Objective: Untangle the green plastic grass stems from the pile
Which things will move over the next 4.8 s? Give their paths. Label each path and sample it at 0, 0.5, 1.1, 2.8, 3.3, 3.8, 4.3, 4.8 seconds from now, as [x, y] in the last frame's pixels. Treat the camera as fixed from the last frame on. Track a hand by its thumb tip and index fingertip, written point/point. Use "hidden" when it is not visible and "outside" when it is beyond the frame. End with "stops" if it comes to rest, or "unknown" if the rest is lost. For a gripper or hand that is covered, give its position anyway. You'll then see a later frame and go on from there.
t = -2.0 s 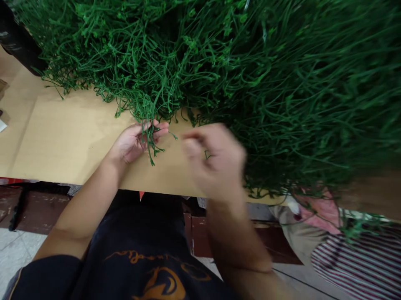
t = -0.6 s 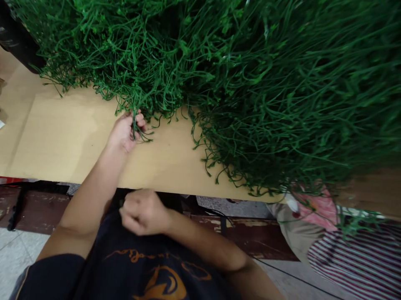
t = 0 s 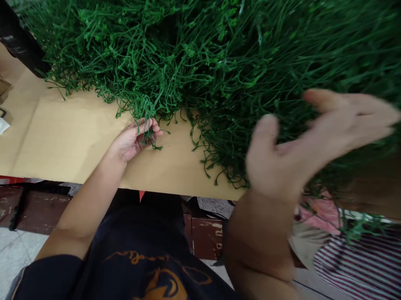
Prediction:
green plastic grass stem: hidden [152, 144] [151, 157] hidden hidden hidden hidden hidden
right hand: [245, 125]/[275, 103] [152, 148]/[151, 152] [154, 170]/[155, 178] unknown

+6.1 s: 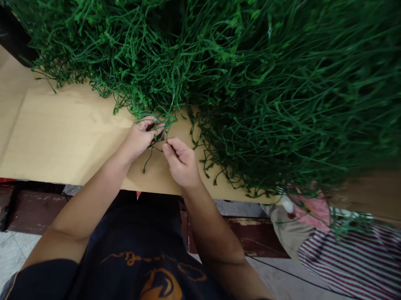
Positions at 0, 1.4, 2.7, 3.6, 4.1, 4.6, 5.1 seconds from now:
tangled bunch of green plastic stems: [158, 131] [170, 128] [168, 126] [164, 138] [150, 132] [161, 131] [167, 132]
green plastic grass stem: hidden hidden hidden [163, 151] [171, 174] hidden hidden
left hand: [163, 129]/[163, 127] [159, 131]/[168, 127] [163, 126]/[164, 133] [181, 133]/[173, 136] [160, 111]/[162, 123] [169, 124]/[167, 123] [170, 132]/[170, 127]
right hand: [164, 144]/[164, 154] [186, 124]/[185, 129] [194, 125]/[187, 132] [167, 153]/[161, 161] [168, 185]/[170, 193] [231, 127]/[231, 107] [175, 130]/[180, 135]

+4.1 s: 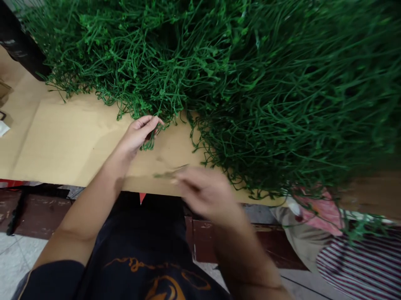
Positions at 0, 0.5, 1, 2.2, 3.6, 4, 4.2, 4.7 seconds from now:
tangled bunch of green plastic stems: [151, 135] [161, 134] [167, 135] [160, 135] [163, 136] [165, 137] [161, 135] [158, 135]
curled green plastic grass sprig: hidden hidden hidden [186, 140] [185, 144] [181, 146] [174, 152] [171, 165]
left hand: [160, 116]/[162, 127] [168, 128]/[166, 127] [169, 135]/[169, 131] [167, 128]/[169, 134] [169, 131]/[174, 134] [171, 130]/[168, 140] [175, 134]/[172, 137] [170, 135]/[162, 137]
right hand: [167, 183]/[169, 191] [223, 129]/[223, 111] [174, 133]/[178, 138] [177, 137]/[181, 129] [177, 132]/[176, 146] [167, 136]/[178, 150] [160, 144]/[168, 155] [165, 158]/[171, 165]

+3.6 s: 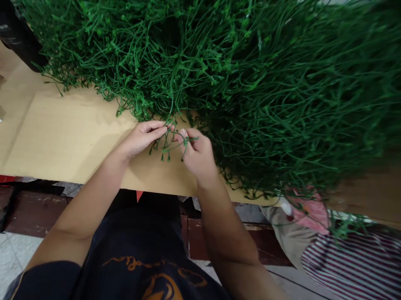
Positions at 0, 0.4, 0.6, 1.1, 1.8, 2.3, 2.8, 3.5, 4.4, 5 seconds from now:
tangled bunch of green plastic stems: [164, 133] [166, 135] [162, 132] [159, 132] [155, 133] [161, 137] [152, 135] [169, 136] stops
curled green plastic grass sprig: [185, 142] [182, 144] [175, 150] [171, 164] [192, 157] [185, 174] [221, 182] [227, 154] [223, 154] [220, 157]
left hand: [171, 128]/[175, 131] [172, 128]/[168, 137] [176, 131]/[173, 135] [171, 133]/[163, 134] [168, 121]/[164, 130] [172, 130]/[168, 138] [160, 116]/[160, 124] [182, 138]/[178, 137] [187, 145]/[178, 140] [187, 151]/[178, 140]
right hand: [178, 130]/[176, 144] [168, 133]/[178, 148] [160, 141]/[168, 153] [165, 156]/[171, 163] [178, 143]/[172, 151] [171, 154]/[167, 166] [187, 153]/[184, 174] [214, 114]/[201, 139] [207, 120]/[194, 138] [207, 123]/[189, 140]

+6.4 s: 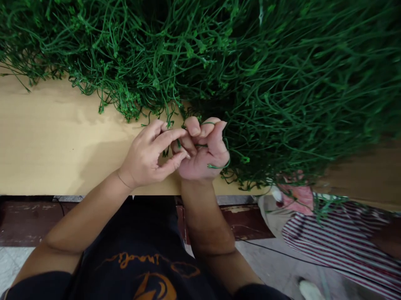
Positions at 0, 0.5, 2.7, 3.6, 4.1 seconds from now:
green plastic grass stem: hidden hidden hidden [177, 134] [165, 136]
left hand: [186, 158]/[187, 138] [184, 155]/[185, 139] [151, 114]/[148, 103] [172, 138]/[172, 136] [170, 134]/[163, 138]

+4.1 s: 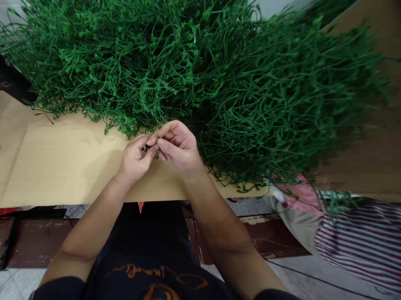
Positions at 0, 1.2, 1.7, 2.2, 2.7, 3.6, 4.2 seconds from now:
green plastic grass stem: [155, 148] [166, 147] [160, 150] [159, 151] [164, 168] hidden hidden
left hand: [161, 146]/[156, 150] [164, 164]/[157, 169] [161, 163]/[161, 155] [168, 157]/[160, 170] [166, 176]/[157, 191] [151, 178]/[156, 180] [148, 141]/[149, 147]
right hand: [159, 140]/[162, 136] [166, 109]/[167, 108] [172, 109]/[166, 114] [155, 140]/[149, 124] [161, 163]/[166, 171] unknown

